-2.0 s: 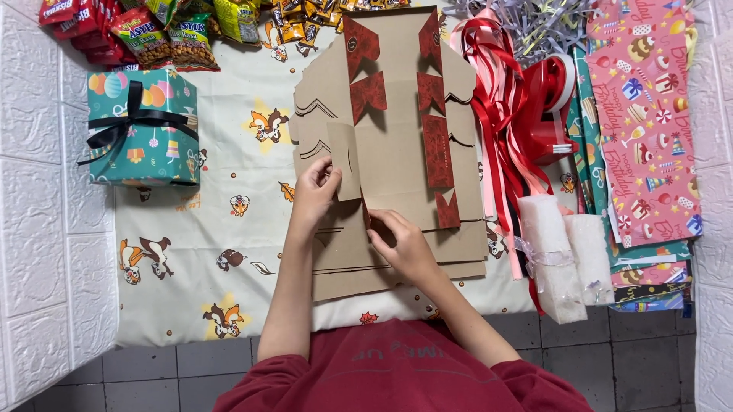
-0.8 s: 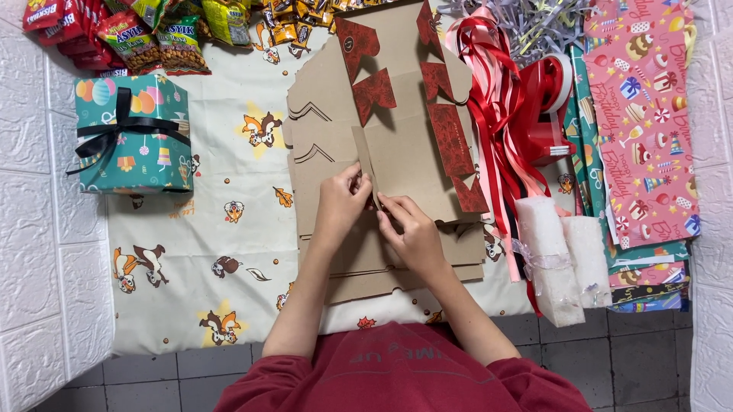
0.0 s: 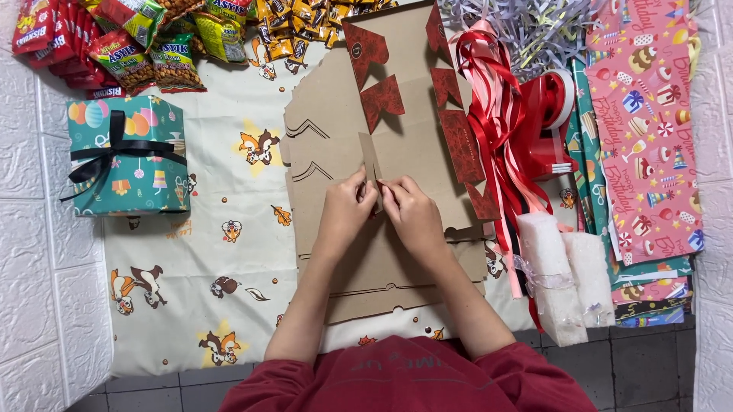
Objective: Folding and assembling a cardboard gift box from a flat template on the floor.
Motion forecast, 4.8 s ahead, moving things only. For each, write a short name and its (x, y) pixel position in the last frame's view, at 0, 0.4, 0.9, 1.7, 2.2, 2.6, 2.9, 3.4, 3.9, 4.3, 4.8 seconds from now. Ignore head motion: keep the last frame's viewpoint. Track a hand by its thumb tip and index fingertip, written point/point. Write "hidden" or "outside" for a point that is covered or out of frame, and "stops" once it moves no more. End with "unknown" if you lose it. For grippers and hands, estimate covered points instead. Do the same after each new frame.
red and brown cardboard gift box: (417, 120) (405, 100) (405, 92) (402, 94) (400, 94) (400, 93) (401, 93) (403, 97) (396, 102) (394, 118) (397, 121)
left hand: (371, 186)/(370, 168) (350, 155)/(350, 138) (354, 158)/(355, 139) (360, 159)/(361, 141) (364, 160)/(365, 142) (367, 153)/(369, 134) (375, 154)/(371, 134) (377, 153)/(373, 135) (354, 163)/(353, 145) (355, 175)/(341, 146) (415, 221)/(410, 209)
right hand: (385, 189)/(380, 185) (363, 193)/(361, 149) (377, 228)/(374, 170) (377, 172)/(383, 182) (376, 168)/(373, 169) (374, 168)/(366, 163) (371, 174)/(367, 164) (379, 186)/(381, 172) (403, 184)/(399, 171) (441, 181)/(442, 163) (435, 190)/(436, 164)

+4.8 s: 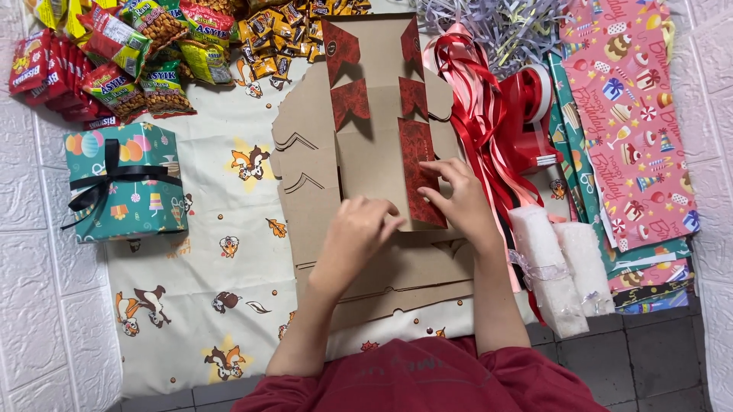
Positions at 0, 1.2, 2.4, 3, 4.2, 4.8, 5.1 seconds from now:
red and brown cardboard gift box: (378, 126) (378, 157) (373, 153) (369, 162) (369, 179) stops
left hand: (402, 222)/(396, 211) (431, 143)/(433, 144) (450, 147)/(446, 146) (441, 134)/(448, 136) (445, 141)/(449, 142) (444, 151)/(443, 146) (431, 144)/(431, 132)
right hand: (420, 190)/(419, 164) (500, 186)/(479, 162) (459, 171)/(460, 168) (468, 157)/(458, 144) (451, 148)/(453, 154) (468, 157)/(468, 154) (473, 164)/(473, 164)

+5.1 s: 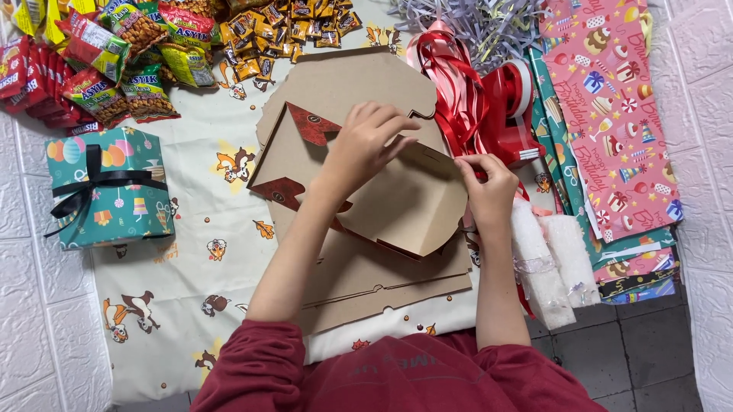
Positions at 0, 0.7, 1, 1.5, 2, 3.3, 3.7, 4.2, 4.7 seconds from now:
red and brown cardboard gift box: (357, 181) (359, 170) (347, 143) (339, 138) (342, 139) (376, 160) (370, 162) (368, 156) (357, 163)
left hand: (414, 141)/(413, 129) (358, 253)/(334, 225) (370, 258)/(333, 201) (349, 229)/(325, 219) (355, 233)/(333, 213) (328, 214)/(314, 191) (319, 191)/(309, 183) (318, 185)/(315, 188) (322, 233)/(305, 214)
right hand: (457, 159)/(457, 159) (465, 160)/(453, 150) (443, 186)/(432, 161) (409, 198)/(412, 187) (423, 208)/(420, 159) (443, 232)/(446, 203) (398, 157)/(391, 145) (362, 143)/(347, 127) (334, 153)/(322, 135)

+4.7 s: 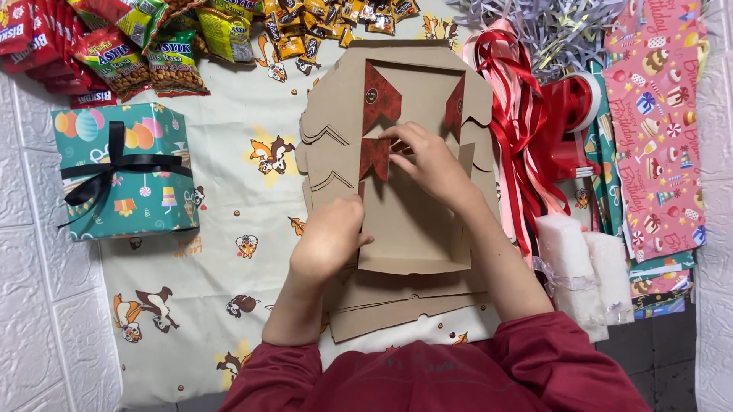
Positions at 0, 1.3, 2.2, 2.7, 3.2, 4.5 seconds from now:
red and brown cardboard gift box: (416, 169) (431, 212) (430, 213) (430, 213) (435, 211) (414, 175)
left hand: (370, 239)/(351, 218) (354, 187)/(356, 185) (363, 179)/(367, 182) (357, 192)/(361, 191) (359, 192)/(362, 186) (406, 254)/(366, 214)
right hand: (393, 157)/(384, 137) (389, 160)/(400, 172) (385, 171)/(392, 182) (385, 170)/(385, 172) (401, 182)/(397, 176) (482, 209)/(496, 168)

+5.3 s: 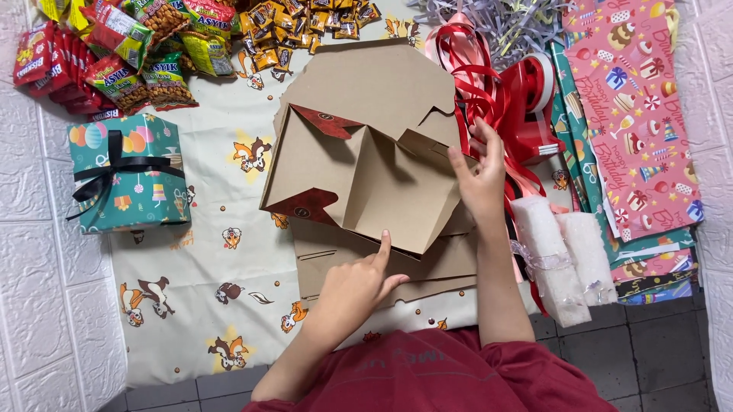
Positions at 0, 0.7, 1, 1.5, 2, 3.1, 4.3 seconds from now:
left hand: (404, 281)/(388, 238) (332, 150)/(334, 122) (345, 151)/(346, 138) (361, 131)/(365, 125) (369, 116)/(373, 115) (378, 108)/(381, 116) (374, 106)/(384, 102)
right hand: (453, 147)/(477, 119) (433, 130)/(423, 121) (431, 123)/(416, 117) stops

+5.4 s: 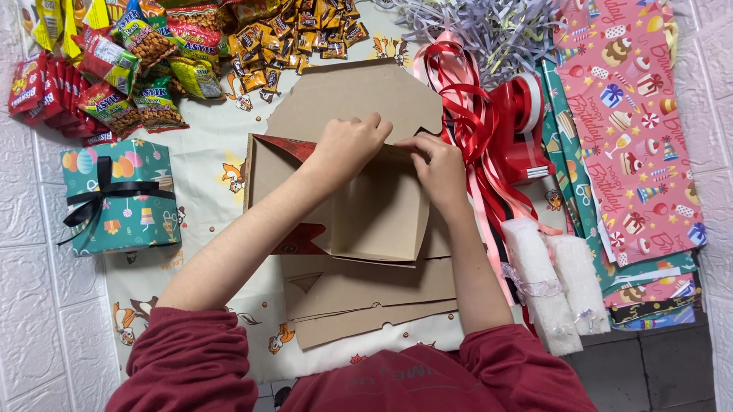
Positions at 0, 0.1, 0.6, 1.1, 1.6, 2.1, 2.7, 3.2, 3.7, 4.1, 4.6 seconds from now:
left hand: (361, 129)/(373, 137) (360, 131)/(371, 137) (359, 137)/(369, 134) (369, 132)/(372, 138) (368, 136)/(365, 136) (373, 131)/(371, 139) (361, 141)/(375, 141) (364, 142)/(371, 139) stops
right hand: (412, 154)/(395, 144) (413, 153)/(396, 144) (411, 153)/(394, 144) (411, 154)/(394, 146) (411, 153)/(394, 145) (410, 154)/(393, 146) (414, 150)/(394, 144) (412, 150)/(396, 143) (396, 154)/(391, 144) stops

